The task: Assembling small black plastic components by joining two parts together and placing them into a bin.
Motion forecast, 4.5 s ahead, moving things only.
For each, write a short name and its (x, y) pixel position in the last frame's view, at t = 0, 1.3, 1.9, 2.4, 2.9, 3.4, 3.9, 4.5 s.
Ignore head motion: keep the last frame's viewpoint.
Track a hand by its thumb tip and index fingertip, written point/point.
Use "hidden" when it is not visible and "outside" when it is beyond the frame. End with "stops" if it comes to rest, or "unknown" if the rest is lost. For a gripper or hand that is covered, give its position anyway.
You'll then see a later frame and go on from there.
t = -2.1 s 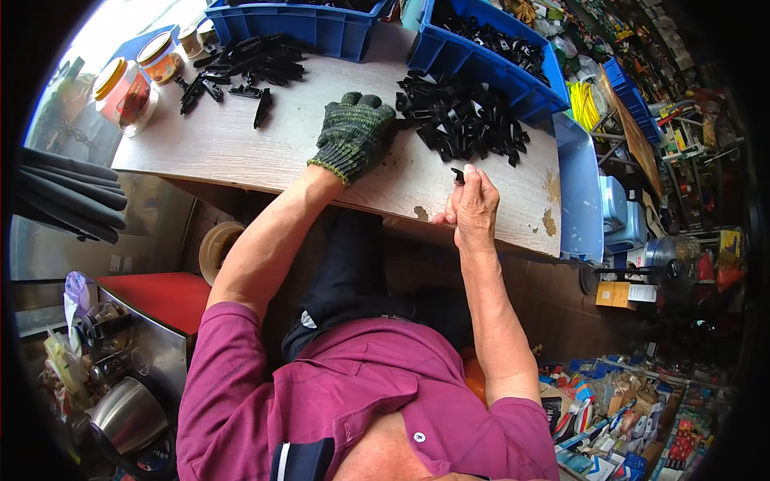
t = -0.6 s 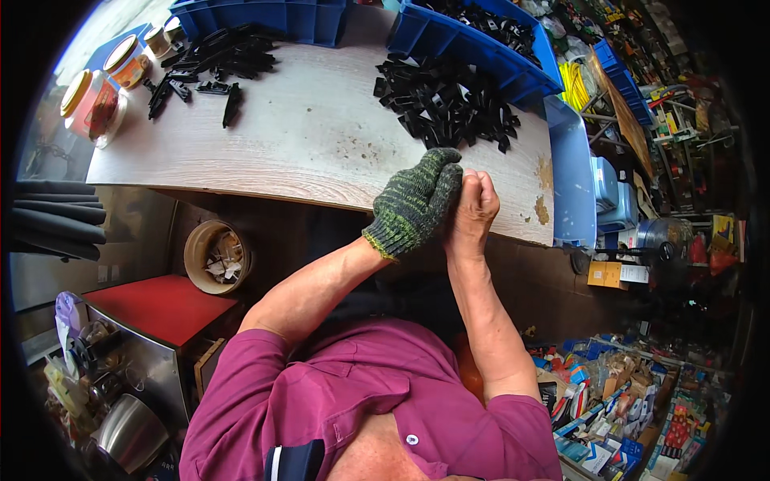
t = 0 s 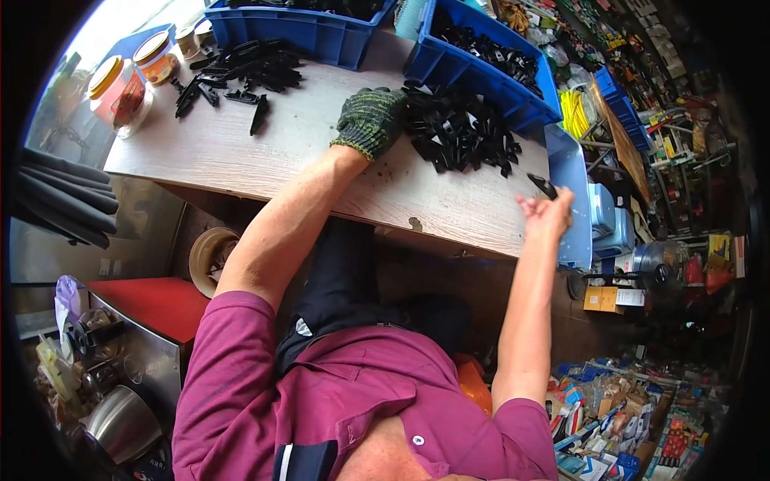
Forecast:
left hand: (399, 112)/(399, 104) (413, 159)/(417, 147) (412, 156)/(417, 145) stops
right hand: (560, 185)/(550, 196) (448, 167)/(449, 171) (437, 163)/(441, 164) (428, 156)/(439, 146) (429, 156)/(436, 153) (431, 163)/(438, 152) (440, 159)/(444, 154) (422, 161)/(419, 157)

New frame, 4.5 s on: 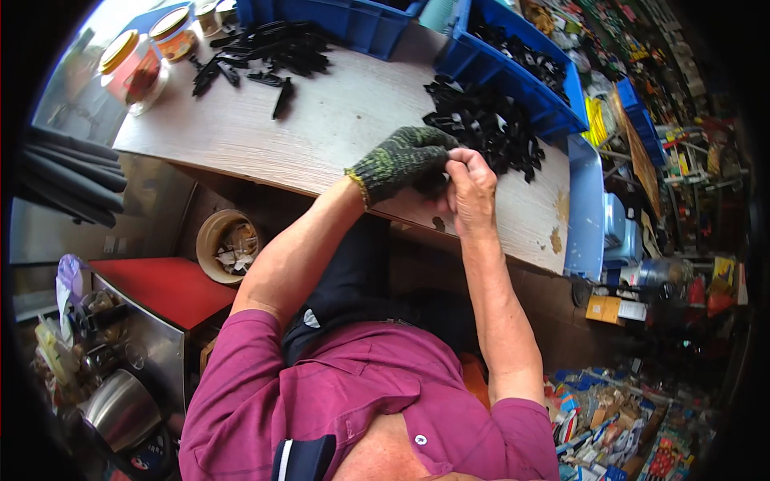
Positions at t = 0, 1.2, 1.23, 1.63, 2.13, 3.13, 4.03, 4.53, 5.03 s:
long black plastic part: (283, 97) (283, 97) (283, 97) (283, 97) (283, 97) (319, 95) hidden hidden hidden
left hand: (451, 155)/(458, 152) (438, 169)/(440, 146) (435, 166)/(437, 144) (437, 152)/(438, 140) (428, 151)/(428, 143) (315, 101)/(306, 95) (445, 169)/(442, 151) (276, 85)/(288, 65) (332, 127)/(357, 98)
right hand: (449, 160)/(446, 155) (440, 157)/(433, 147) (439, 155)/(432, 145) (428, 154)/(422, 150) (444, 155)/(434, 155) (457, 156)/(444, 170) (462, 161)/(450, 172) (513, 170)/(499, 186) (520, 175)/(521, 177)

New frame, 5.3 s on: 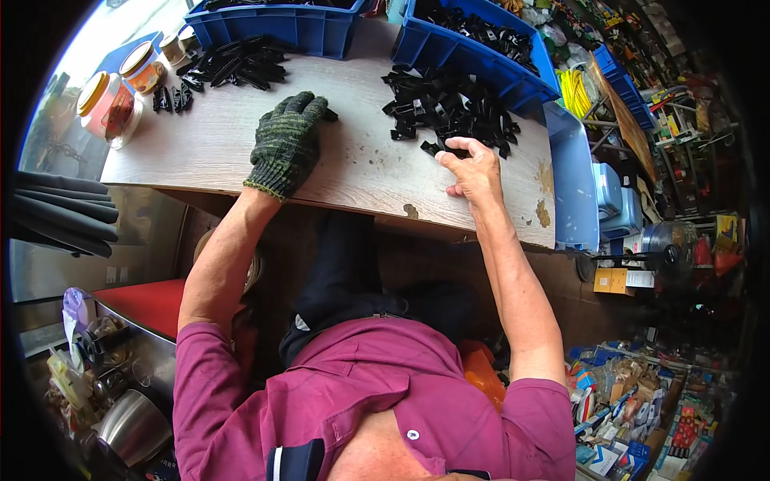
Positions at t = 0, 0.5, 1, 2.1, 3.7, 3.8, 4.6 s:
long black plastic part: (327, 114) (332, 119) (332, 119) (381, 134) (561, 170) hidden hidden
small black plastic clip: (456, 153) (439, 147) (435, 156) (446, 161) (564, 177) hidden hidden
left hand: (314, 129)/(329, 110) (375, 143)/(380, 121) (432, 169)/(432, 146) (381, 148)/(375, 138) (411, 134)/(411, 127) (408, 132)/(409, 125) (411, 138)/(419, 119)
right hand: (439, 154)/(448, 144) (438, 149)/(444, 146) (438, 155)/(429, 161) (458, 150)/(446, 168) (546, 165)/(535, 170) (508, 154)/(501, 159) (418, 127)/(423, 139)

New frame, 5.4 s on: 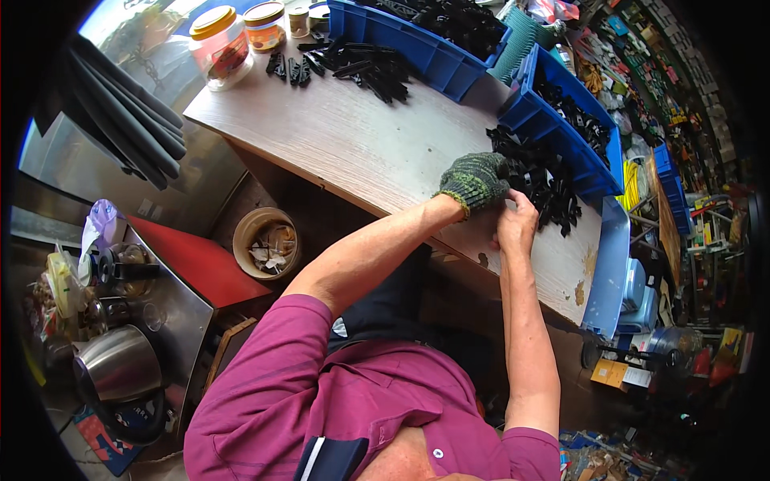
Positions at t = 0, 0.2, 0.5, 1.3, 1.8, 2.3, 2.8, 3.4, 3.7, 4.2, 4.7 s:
small black plastic clip: hidden (504, 191) (500, 193) (513, 203) (513, 203) (515, 205) (514, 217) hidden hidden hidden hidden
long black plastic part: hidden hidden hidden hidden (385, 110) (394, 110) (506, 223) (560, 241) (580, 248) (605, 258) hidden
long black plastic part: hidden hidden hidden hidden (414, 160) (414, 160) (414, 160) (414, 160) (414, 160) (416, 135) (439, 154)
left hand: (506, 184)/(499, 173) (500, 173)/(495, 162) (491, 177)/(492, 167) (390, 103)/(377, 98) (372, 107)/(369, 93) (385, 123)/(380, 115) (492, 220)/(494, 208) (501, 232)/(503, 218) (506, 228)/(505, 211) (405, 151)/(407, 137) (428, 156)/(436, 144)
right hand: (500, 193)/(503, 189) (499, 185)/(505, 186) (510, 191)/(503, 194) (524, 199)/(508, 206) (525, 202)/(508, 208) (528, 201)/(511, 210) (532, 212)/(511, 216) (522, 213)/(516, 232) (526, 216)/(517, 232) (622, 259)/(609, 263) (508, 194)/(513, 202)

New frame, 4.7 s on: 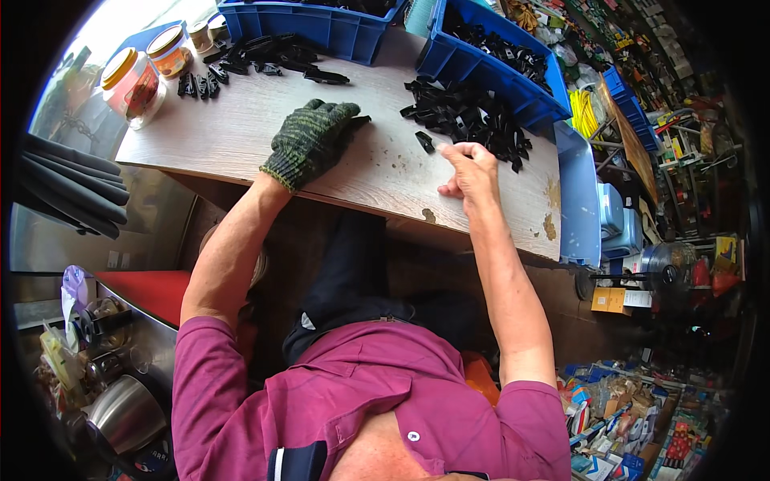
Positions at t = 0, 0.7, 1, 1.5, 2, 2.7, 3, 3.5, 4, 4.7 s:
long black plastic part: (359, 121) (345, 124) (345, 124) (364, 127) (434, 169) (435, 175) (544, 169) hidden hidden hidden
small black plastic clip: (425, 142) (428, 150) (430, 153) (433, 159) (442, 162) (448, 173) (553, 177) hidden hidden hidden
long black plastic part: (326, 77) (326, 77) (326, 77) (326, 77) (326, 77) (326, 77) (348, 86) (385, 102) (406, 103) (361, 96)
left hand: (348, 126)/(354, 113) (417, 166)/(407, 140) (419, 168)/(412, 155) (355, 135)/(353, 124) (418, 171)/(416, 158) (398, 146)/(405, 121) (327, 77)/(336, 64) (349, 112)/(359, 95) (396, 109)/(397, 98) (453, 180)/(454, 165)
right hand: (443, 143)/(451, 150) (420, 142)/(421, 153) (421, 145)/(417, 161) (444, 146)/(434, 167) (457, 153)/(439, 160) (460, 161)/(451, 178) (561, 174)/(548, 185) (479, 160)/(481, 172) (467, 160)/(467, 172) (469, 164)/(463, 171)

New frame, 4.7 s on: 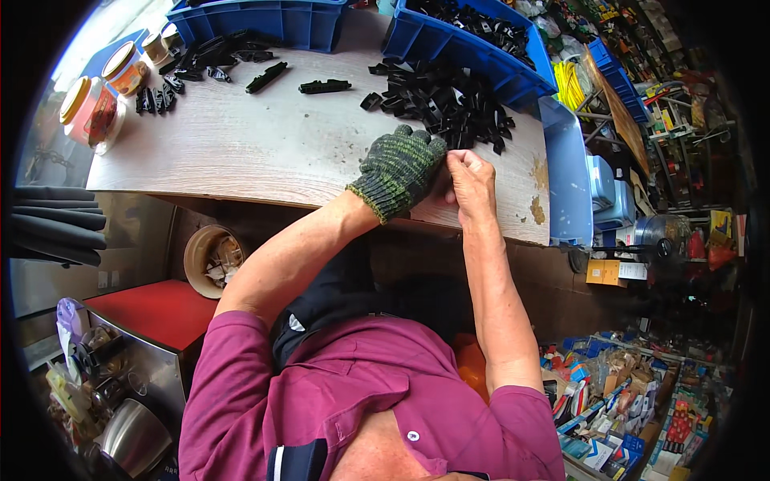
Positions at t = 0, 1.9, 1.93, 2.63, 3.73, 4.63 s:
long black plastic part: (325, 87) (428, 163) (432, 165) (450, 166) hidden hidden
long black plastic part: (267, 77) (267, 77) (267, 77) (267, 77) (267, 77) (292, 91)
left hand: (431, 168)/(432, 151) (404, 162)/(406, 148) (409, 165)/(411, 150) (437, 161)/(434, 143) (444, 177)/(437, 149) (293, 84)/(275, 81)
right hand: (447, 149)/(442, 157) (463, 148)/(452, 162) (463, 147)/(451, 163) (464, 155)/(457, 173) (450, 148)/(449, 163) (453, 148)/(447, 174)

